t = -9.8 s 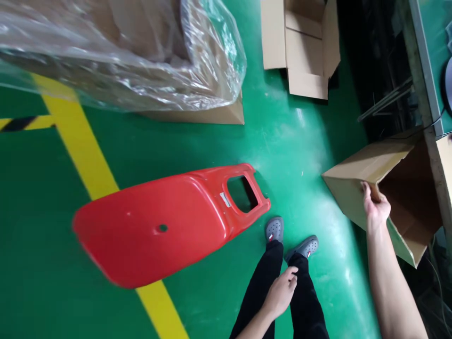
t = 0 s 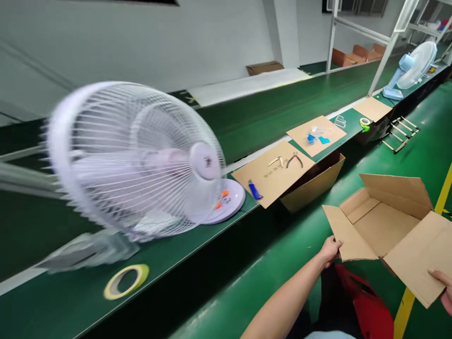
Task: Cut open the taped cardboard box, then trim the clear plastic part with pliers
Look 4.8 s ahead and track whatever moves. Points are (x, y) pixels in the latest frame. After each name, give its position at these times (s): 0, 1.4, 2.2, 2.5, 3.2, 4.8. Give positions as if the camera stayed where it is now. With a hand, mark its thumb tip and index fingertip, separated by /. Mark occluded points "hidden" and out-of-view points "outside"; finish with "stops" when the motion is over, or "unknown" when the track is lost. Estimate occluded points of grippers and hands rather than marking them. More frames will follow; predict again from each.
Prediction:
small taped cardboard box: (387, 231) (371, 189) (360, 195) (366, 190) (369, 190) (376, 176)
blue utility knife: (254, 190) (319, 201) (337, 202) (356, 195) (349, 192) hidden
left hand: (345, 242)/(344, 240) (317, 210)/(314, 211) (341, 208)/(339, 209) (359, 201)/(357, 201) (350, 197)/(349, 198) unknown
right hand: (428, 270)/(430, 260) (375, 226)/(375, 229) (343, 218)/(353, 214) unknown

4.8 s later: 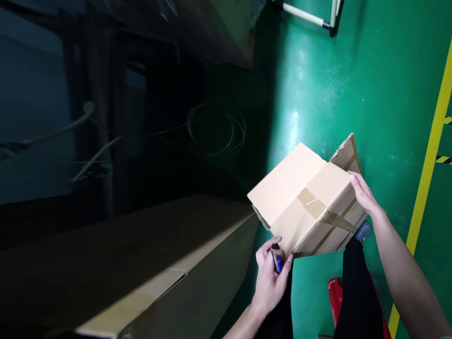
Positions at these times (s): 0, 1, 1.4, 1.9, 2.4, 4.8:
small taped cardboard box: (314, 202) (302, 238) (307, 238) (314, 237) (325, 239) (358, 176)
blue utility knife: hidden (311, 251) (312, 257) (315, 256) (320, 259) (343, 202)
right hand: (352, 177)/(349, 175) (332, 230)/(321, 231) (339, 234)/(330, 241) (331, 239)/(327, 244) (328, 240)/(325, 244) (377, 191)/(380, 186)

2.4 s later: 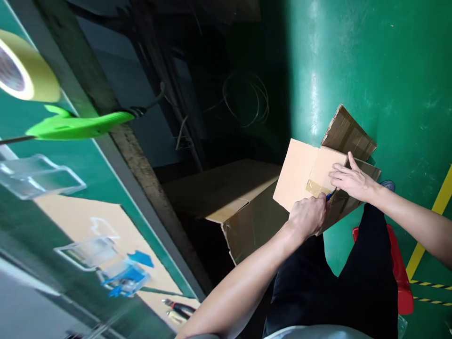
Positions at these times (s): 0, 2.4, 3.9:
small taped cardboard box: (328, 174) (380, 136) (363, 135)
blue utility knife: (329, 196) (361, 162) (350, 142)
left hand: (329, 201)/(320, 204) (363, 165)/(360, 164) (347, 146)/(347, 147)
right hand: (337, 183)/(334, 186) (399, 150)/(404, 145) (356, 130)/(356, 134)

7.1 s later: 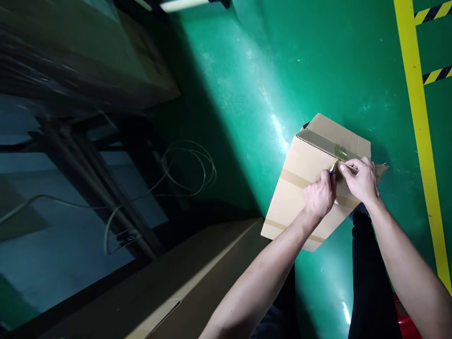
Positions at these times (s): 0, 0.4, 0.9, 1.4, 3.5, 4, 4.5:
small taped cardboard box: (318, 181) (316, 180) (318, 181) (319, 183) hidden hidden (325, 156)
blue utility knife: (332, 171) (335, 172) (337, 171) (333, 186) (306, 211) (320, 199) (313, 198)
left hand: (334, 177)/(328, 180) (336, 177)/(330, 181) (332, 182)/(330, 182) (329, 196)/(328, 196) (308, 216)/(304, 218) (321, 204)/(317, 205) (310, 204)/(310, 202)
right hand: (343, 166)/(344, 168) (342, 167)/(343, 168) (344, 169)/(343, 172) (352, 171)/(353, 173) unknown

